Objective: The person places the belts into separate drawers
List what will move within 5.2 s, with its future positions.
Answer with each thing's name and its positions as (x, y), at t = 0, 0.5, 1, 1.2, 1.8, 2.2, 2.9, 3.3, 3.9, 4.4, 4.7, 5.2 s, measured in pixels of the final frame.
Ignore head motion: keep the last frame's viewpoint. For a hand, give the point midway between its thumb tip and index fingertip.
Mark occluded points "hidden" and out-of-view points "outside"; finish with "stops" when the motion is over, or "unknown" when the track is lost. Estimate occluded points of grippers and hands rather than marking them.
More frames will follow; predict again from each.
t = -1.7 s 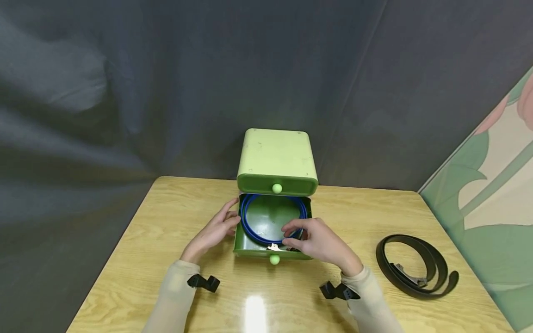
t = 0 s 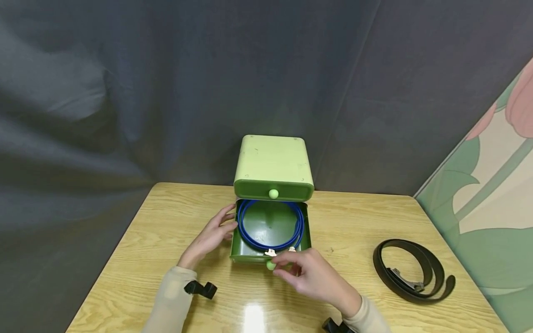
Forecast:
right hand: (278, 271) (276, 275) (276, 272) (276, 270) (275, 268) (276, 268) (277, 264) (278, 263) (277, 260) (277, 257) stops

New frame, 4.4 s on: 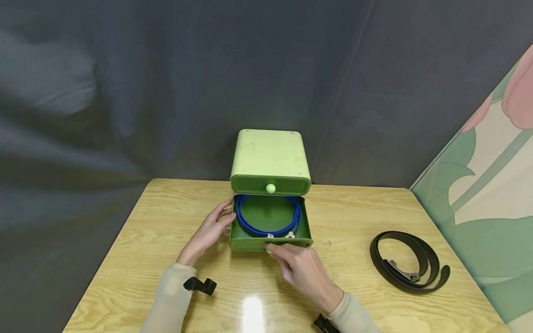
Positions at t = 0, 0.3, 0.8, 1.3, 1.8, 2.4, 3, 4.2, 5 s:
right hand: (275, 252) (275, 250) (274, 248) (273, 247) (274, 246) (273, 244) (273, 241) (274, 237) (274, 233)

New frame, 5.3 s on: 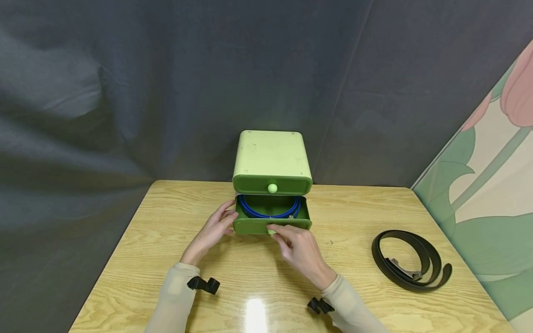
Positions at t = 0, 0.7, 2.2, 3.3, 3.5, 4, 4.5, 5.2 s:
right hand: (276, 232) (276, 230) (275, 224) (273, 218) (273, 217) (274, 215) (274, 213) (274, 210)

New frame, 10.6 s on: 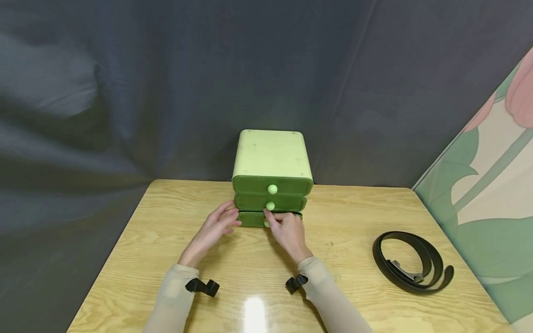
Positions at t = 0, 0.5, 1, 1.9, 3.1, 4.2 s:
green drawer with round knob: (268, 220) (269, 221) (269, 223) (269, 226) (269, 231) (269, 238)
left hand: (239, 207) (241, 207) (242, 207) (241, 210) (243, 216) (242, 219)
right hand: (270, 218) (269, 224) (271, 229) (272, 236) (272, 247) (273, 263)

